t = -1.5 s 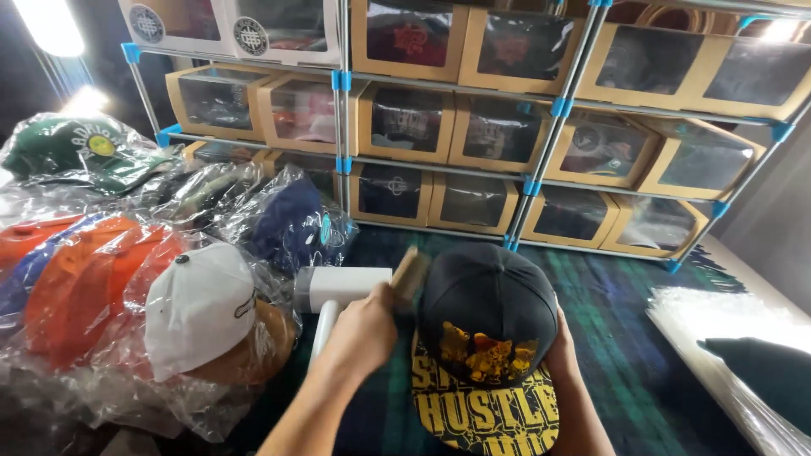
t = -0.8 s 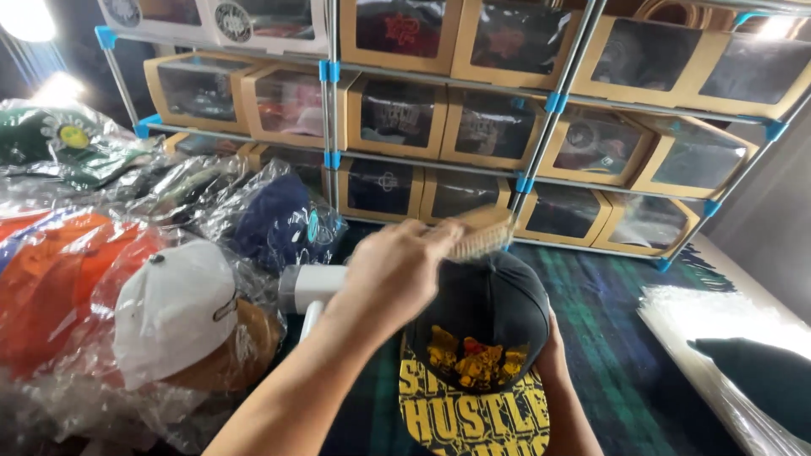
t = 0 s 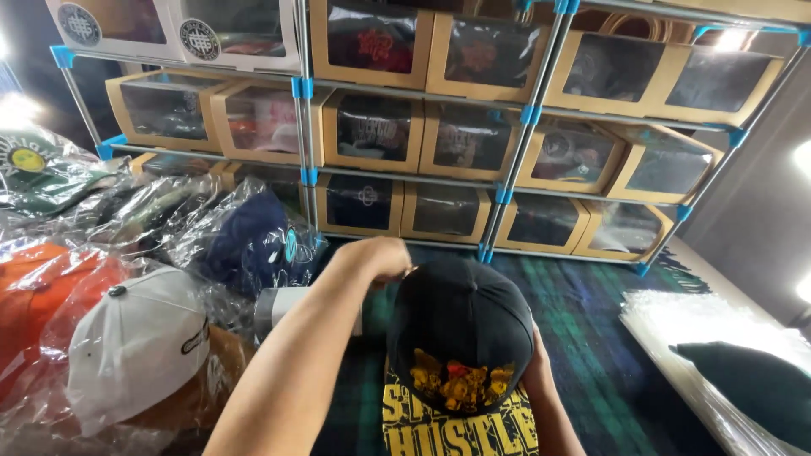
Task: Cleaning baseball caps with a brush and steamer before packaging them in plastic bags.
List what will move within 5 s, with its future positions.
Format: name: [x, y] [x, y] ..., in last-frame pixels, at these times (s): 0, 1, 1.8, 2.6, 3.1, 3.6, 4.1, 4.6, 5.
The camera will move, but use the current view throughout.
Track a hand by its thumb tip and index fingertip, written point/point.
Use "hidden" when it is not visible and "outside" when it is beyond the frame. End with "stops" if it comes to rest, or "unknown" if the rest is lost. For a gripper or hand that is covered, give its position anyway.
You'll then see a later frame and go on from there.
wooden bristle brush: [408, 270] [416, 253] [463, 312] [381, 330] [360, 337] [469, 304] [469, 292] [499, 277] [373, 314]
left hand: [407, 267]/[408, 269] [400, 258]/[401, 269] [433, 382]/[428, 321] [373, 376]/[365, 348] [358, 383]/[357, 347] [428, 354]/[436, 300] [408, 335]/[416, 281] [441, 284]/[475, 264] [372, 318]/[359, 319]
right hand: [537, 319]/[525, 309] [531, 322]/[519, 312] [527, 320]/[515, 311] [522, 323]/[511, 314] [526, 324]/[515, 313] [524, 332]/[516, 317] [525, 325]/[513, 312] stops

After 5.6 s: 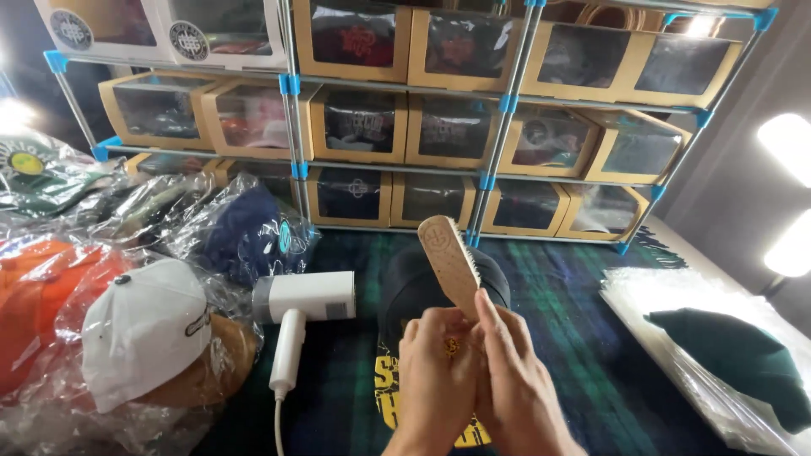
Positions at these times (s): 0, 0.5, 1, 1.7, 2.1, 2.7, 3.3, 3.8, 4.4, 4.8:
wooden bristle brush: [451, 266] [449, 239] [450, 220] [538, 349] [390, 398] [477, 419] [485, 384] [535, 288] [508, 306] [532, 303]
left hand: [480, 326]/[470, 326] [460, 314]/[448, 298] [469, 318]/[452, 293] [403, 399]/[375, 358] [400, 427]/[401, 397] [412, 426]/[417, 412] [424, 424]/[418, 406] [422, 426]/[416, 405] [424, 429]/[419, 408] [419, 424]/[412, 407]
right hand: [478, 355]/[488, 292] [492, 252]/[484, 228] [498, 244]/[487, 237] [557, 387]/[548, 373] [445, 429]/[434, 391] outside/[537, 431] [533, 405]/[524, 376] [547, 343]/[552, 332] [530, 362]/[530, 350] [535, 356]/[537, 350]

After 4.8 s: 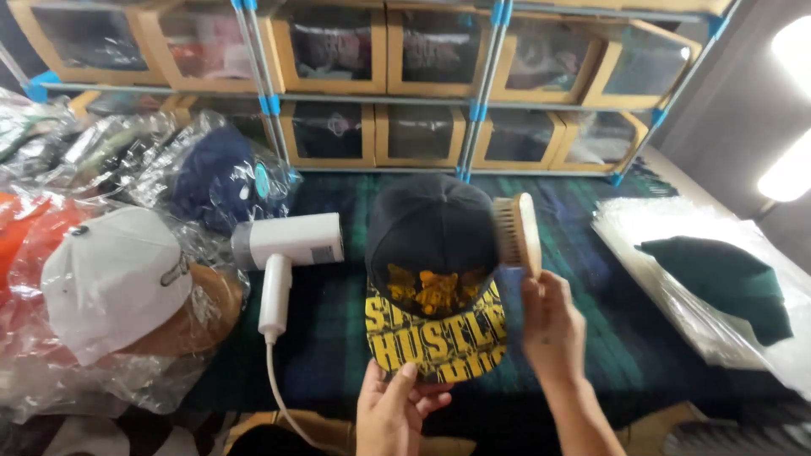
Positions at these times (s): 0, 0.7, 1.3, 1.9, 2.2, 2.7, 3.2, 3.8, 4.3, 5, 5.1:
wooden bristle brush: [521, 237] [519, 321] [433, 329] [404, 335] [389, 310] [409, 247] [442, 220] [490, 237] [449, 319] [521, 247] [524, 247]
left hand: [409, 360]/[402, 345] [409, 363]/[405, 351] [410, 369]/[412, 351] [413, 371]/[412, 354] [412, 363]/[416, 349] [413, 366]/[415, 345] [415, 366]/[415, 354] [410, 369]/[407, 348] [408, 364]/[402, 357] [403, 368]/[360, 352] [395, 347]/[337, 323]
right hand: [523, 290]/[525, 283] [550, 356]/[556, 348] [474, 366]/[475, 352] [457, 343]/[451, 319] [445, 329]/[440, 299] [454, 297]/[474, 269] [479, 274]/[493, 241] [520, 282]/[527, 287] [486, 335]/[487, 313] [536, 288]/[525, 303] [535, 294]/[520, 300]

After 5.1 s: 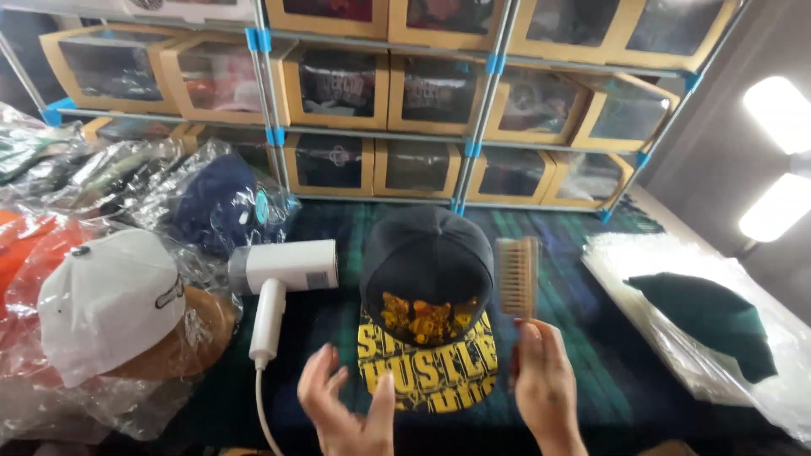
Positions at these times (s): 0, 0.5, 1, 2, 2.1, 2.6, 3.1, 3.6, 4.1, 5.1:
wooden bristle brush: [520, 281] [496, 236] [521, 259] [448, 219] [469, 207] [493, 275] [502, 289] [508, 298] [510, 240] [506, 241]
left hand: [393, 379]/[336, 354] [444, 293]/[411, 247] [434, 276]/[417, 252] [428, 279]/[412, 252] [428, 278]/[412, 251] [420, 279]/[409, 254] [415, 283]/[408, 256] stops
right hand: [531, 329]/[516, 334] [506, 280]/[505, 273] [540, 327]/[535, 285] [505, 237]/[493, 229] [491, 218]/[478, 211] [497, 273]/[502, 279] [514, 301]/[506, 297] [516, 339]/[510, 319] [527, 292]/[527, 257] [524, 278]/[510, 265]

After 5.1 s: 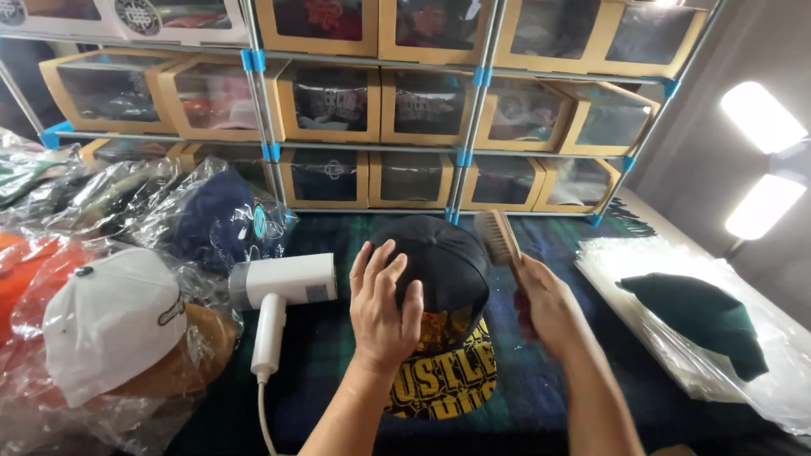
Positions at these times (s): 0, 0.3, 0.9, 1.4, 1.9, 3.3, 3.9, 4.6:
wooden bristle brush: [501, 241] [519, 286] [477, 230] [462, 226] [409, 202] [416, 196] [359, 254] [402, 209]
left hand: [413, 281]/[403, 259] [415, 281]/[408, 258] [412, 281]/[407, 258] [471, 274]/[454, 250] [377, 217]/[398, 204] [397, 202]/[398, 211] [354, 246]/[360, 239] [376, 230]/[380, 216]
right hand: [519, 276]/[505, 264] [526, 328]/[517, 306] [496, 247]/[490, 246] [477, 302]/[489, 264] [479, 264]/[472, 247] [416, 296]/[405, 278] [423, 294]/[412, 277] [448, 238]/[444, 220]

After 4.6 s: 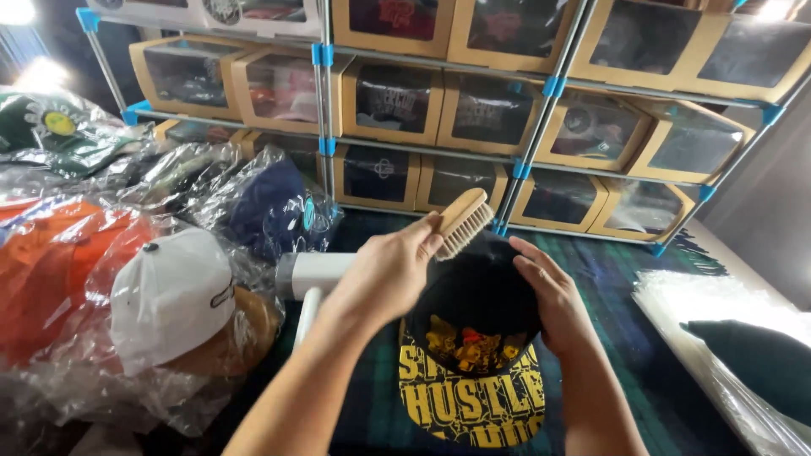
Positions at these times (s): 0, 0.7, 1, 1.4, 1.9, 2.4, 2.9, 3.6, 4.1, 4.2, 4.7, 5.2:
wooden bristle brush: [460, 224] [379, 295] [414, 275] [447, 237] [397, 276] [471, 246] [488, 261] [426, 247] [391, 280] [463, 252] [387, 256] [476, 235]
left hand: [431, 244]/[435, 228] [373, 330]/[375, 308] [402, 318]/[395, 284] [425, 269]/[423, 240] [386, 309]/[390, 289] [445, 271]/[452, 246] [442, 277]/[450, 260] [404, 292]/[396, 258] [373, 322]/[373, 281] [411, 289]/[417, 247] [374, 289]/[369, 284] [501, 302]/[487, 304]
right hand: [507, 261]/[502, 239] [516, 256]/[506, 234] [516, 256]/[508, 233] [510, 258]/[511, 236] [518, 257]/[509, 235] [507, 259]/[508, 238] [505, 257]/[506, 237] [518, 257]/[511, 235] [516, 257]/[510, 235] [518, 256]/[511, 235] [519, 265]/[527, 252] [510, 312]/[514, 261]

